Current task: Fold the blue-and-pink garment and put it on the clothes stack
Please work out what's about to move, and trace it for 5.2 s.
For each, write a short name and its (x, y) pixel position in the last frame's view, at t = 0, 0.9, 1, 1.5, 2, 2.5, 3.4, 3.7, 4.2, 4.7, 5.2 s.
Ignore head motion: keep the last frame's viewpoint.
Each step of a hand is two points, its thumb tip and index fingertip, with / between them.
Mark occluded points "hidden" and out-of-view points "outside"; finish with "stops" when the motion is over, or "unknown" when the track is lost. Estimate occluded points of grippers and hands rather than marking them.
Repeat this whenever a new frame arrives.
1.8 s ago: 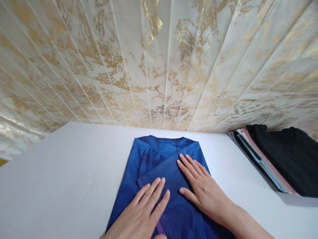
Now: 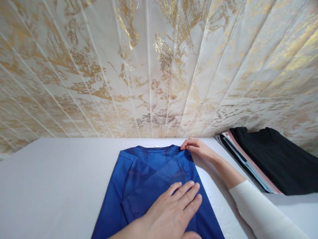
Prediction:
blue-and-pink shirt: (156, 198) (156, 198) (156, 198) (155, 196) (156, 196) (156, 196) (159, 199) (160, 199) (158, 201) (157, 203) (157, 204)
left hand: outside/(203, 197) outside/(208, 204) outside/(208, 199) (224, 229)/(209, 187) (211, 215)/(199, 175) (198, 197)/(188, 165) (142, 186)/(139, 191) (137, 187)/(139, 187) (129, 194)/(138, 192) outside/(174, 215) outside/(174, 226)
right hand: (185, 148)/(182, 151) (187, 143)/(184, 145) (190, 143)/(185, 145) (189, 147)/(187, 151) (187, 147)/(184, 149) (187, 146)/(181, 142) (183, 160)/(181, 152) (181, 166)/(177, 152) (173, 168)/(167, 156) (168, 171)/(169, 155) (167, 171)/(169, 155)

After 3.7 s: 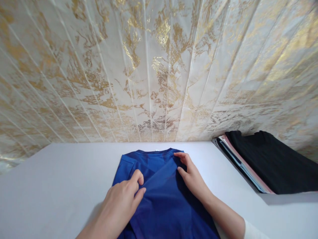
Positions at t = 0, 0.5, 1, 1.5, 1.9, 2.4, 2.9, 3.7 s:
blue-and-pink shirt: (160, 199) (158, 201) (157, 203) (157, 204) (158, 205) (158, 206) (157, 208) (157, 211)
left hand: (139, 187)/(141, 187) (132, 193)/(140, 192) outside/(172, 212) (157, 238)/(171, 220) outside (167, 233)/(189, 228) outside (128, 203)/(145, 205)
right hand: (179, 168)/(175, 155) (171, 171)/(167, 159) (167, 173)/(168, 158) stops

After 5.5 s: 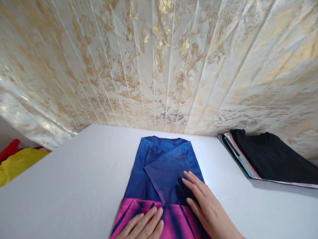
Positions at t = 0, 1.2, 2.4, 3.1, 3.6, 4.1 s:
blue-and-pink shirt: (164, 193) (164, 192) (165, 197) stops
left hand: (146, 234)/(162, 222) (131, 211)/(127, 211) (123, 199)/(132, 194) unknown
right hand: (189, 196)/(181, 181) (163, 215)/(158, 208) (162, 203)/(157, 201) (215, 210)/(207, 207) (222, 215)/(212, 211) (217, 194)/(211, 198)

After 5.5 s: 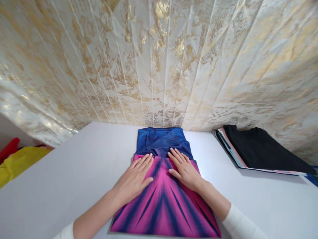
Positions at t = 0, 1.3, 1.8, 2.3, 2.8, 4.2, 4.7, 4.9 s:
blue-and-pink shirt: (163, 181) (160, 190) (164, 192) (163, 184) (164, 177) (165, 175) stops
left hand: (154, 180)/(156, 160) outside/(157, 211) (157, 233)/(162, 208) (145, 218)/(152, 200) (158, 204)/(165, 189) (169, 168)/(169, 152) (159, 163)/(160, 151) (159, 163)/(160, 150)
right hand: (170, 170)/(168, 154) (177, 237)/(177, 211) (173, 231)/(171, 212) (141, 164)/(140, 152) (158, 145)/(156, 136) (176, 146)/(177, 137) (186, 176)/(179, 186) (189, 177)/(183, 187)

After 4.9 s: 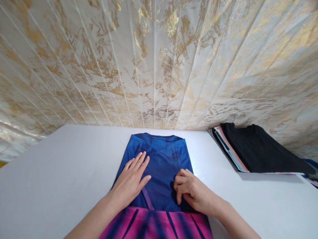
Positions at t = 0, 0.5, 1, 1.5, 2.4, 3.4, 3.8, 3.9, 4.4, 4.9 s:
blue-and-pink shirt: (157, 190) (156, 188) (154, 188) (154, 187) (154, 190) (156, 191) (156, 190) (156, 190) (156, 188) (154, 184)
left hand: (150, 175)/(150, 158) (138, 165)/(138, 166) (146, 160)/(150, 160) (144, 163)/(149, 152) (136, 196)/(145, 168) (149, 206)/(154, 172) (150, 208)/(154, 171) (150, 208)/(155, 172) (154, 194)/(156, 166) (146, 158)/(145, 145)
right hand: (186, 192)/(179, 208) (180, 180)/(166, 180) (193, 175)/(184, 182) (172, 170)/(167, 176) (170, 161)/(169, 162) (176, 163)/(170, 159) (178, 164)/(171, 159) (178, 163)/(171, 159) (170, 163)/(164, 160) (164, 169)/(155, 156)

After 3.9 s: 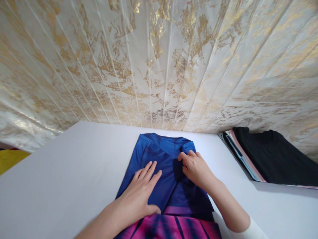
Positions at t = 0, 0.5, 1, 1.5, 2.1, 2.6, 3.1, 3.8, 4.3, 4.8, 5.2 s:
blue-and-pink shirt: (164, 191) (165, 189) (162, 185) (161, 181) (163, 179) (162, 178) (162, 178) (166, 182) stops
left hand: (158, 208)/(163, 172) (163, 195)/(164, 167) (154, 158)/(153, 145) (155, 153)/(153, 140) (161, 148)/(158, 137) (144, 137)/(141, 128) (145, 150)/(147, 136) (160, 176)/(164, 168) (152, 165)/(156, 152) (149, 167)/(152, 151) (169, 180)/(178, 164)
right hand: (187, 166)/(179, 161) (179, 165)/(172, 161) (173, 171)/(163, 157) (176, 167)/(165, 154) (171, 152)/(171, 143) (170, 152)/(169, 142) (183, 145)/(181, 139) (179, 157)/(182, 160) (192, 146)/(189, 143) (185, 152)/(178, 142) (187, 159)/(173, 156)

